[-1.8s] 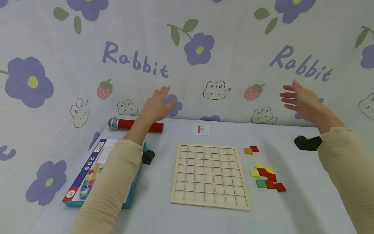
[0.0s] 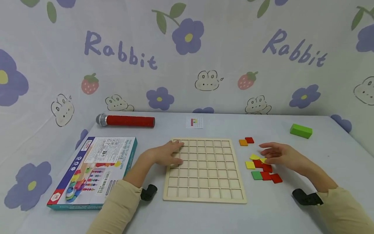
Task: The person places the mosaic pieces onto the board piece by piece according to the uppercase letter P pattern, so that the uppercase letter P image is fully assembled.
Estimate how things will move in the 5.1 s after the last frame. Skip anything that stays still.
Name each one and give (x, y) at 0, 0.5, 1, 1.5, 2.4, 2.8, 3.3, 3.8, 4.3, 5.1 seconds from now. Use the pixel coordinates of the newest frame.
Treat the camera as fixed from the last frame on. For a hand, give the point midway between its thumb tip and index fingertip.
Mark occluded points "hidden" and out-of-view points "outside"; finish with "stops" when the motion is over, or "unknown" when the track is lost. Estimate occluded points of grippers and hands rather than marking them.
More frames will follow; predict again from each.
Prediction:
yellow square tile: (264, 160) (265, 159) (271, 156) (265, 150) (254, 144) (243, 143) (228, 146) (216, 147) (211, 149) (210, 150)
right hand: (257, 150) (257, 152) (262, 151) (261, 145) (249, 140) (240, 140) (228, 141) (217, 143) (212, 143) (211, 142)

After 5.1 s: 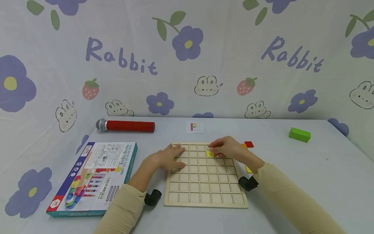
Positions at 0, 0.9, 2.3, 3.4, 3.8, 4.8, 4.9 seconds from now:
orange square tile: (244, 146) (244, 146) (244, 146) (241, 148) (242, 149) (231, 147) (229, 147)
right hand: (211, 146) (229, 136) (246, 138) (238, 143) (237, 145) (230, 143) (228, 143)

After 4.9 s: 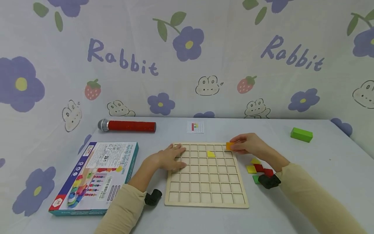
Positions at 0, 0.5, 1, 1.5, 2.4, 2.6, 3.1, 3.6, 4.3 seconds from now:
orange square tile: (230, 146) (217, 148) (207, 150) (205, 152) stops
right hand: (229, 142) (217, 144) (209, 145) (207, 147) (204, 148) (204, 147) (205, 146) (205, 145) (223, 137)

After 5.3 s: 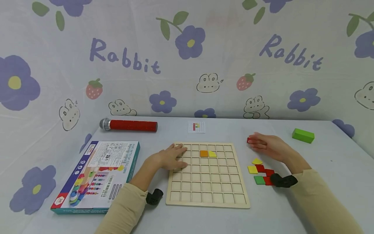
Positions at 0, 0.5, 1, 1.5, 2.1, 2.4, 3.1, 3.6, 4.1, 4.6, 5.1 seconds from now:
red square tile: (249, 140) (249, 140) (248, 141) (247, 143) (247, 141) (241, 140) (221, 142) (206, 149) (199, 153) (196, 153) (195, 153)
right hand: (249, 133) (254, 129) (244, 135) (242, 139) (244, 138) (239, 138) (222, 139) (208, 144) (201, 146) (198, 147) (198, 146)

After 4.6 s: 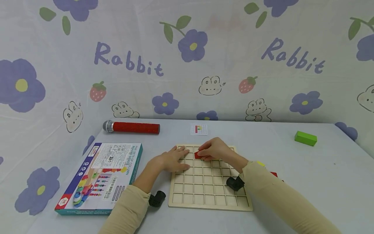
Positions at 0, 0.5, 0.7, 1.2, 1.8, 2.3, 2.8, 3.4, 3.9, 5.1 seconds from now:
red square tile: (282, 185) (282, 185) (282, 185) (282, 185) (282, 185) (282, 185) (282, 185) (283, 186) (288, 187) (261, 166)
right hand: (200, 149) (200, 148) (201, 147) (216, 141) (243, 144) (261, 154) (267, 165) (271, 175) (275, 179) (255, 161)

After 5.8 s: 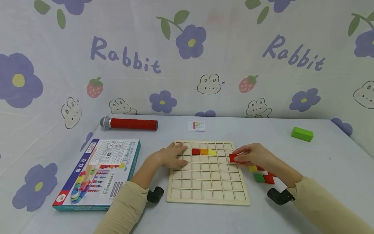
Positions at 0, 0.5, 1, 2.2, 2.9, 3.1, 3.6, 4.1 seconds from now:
red square tile: (233, 158) (218, 158) (208, 158) (197, 158) stops
right hand: (232, 152) (218, 152) (209, 152) (199, 152) (200, 151) (202, 150) (215, 143) (230, 141)

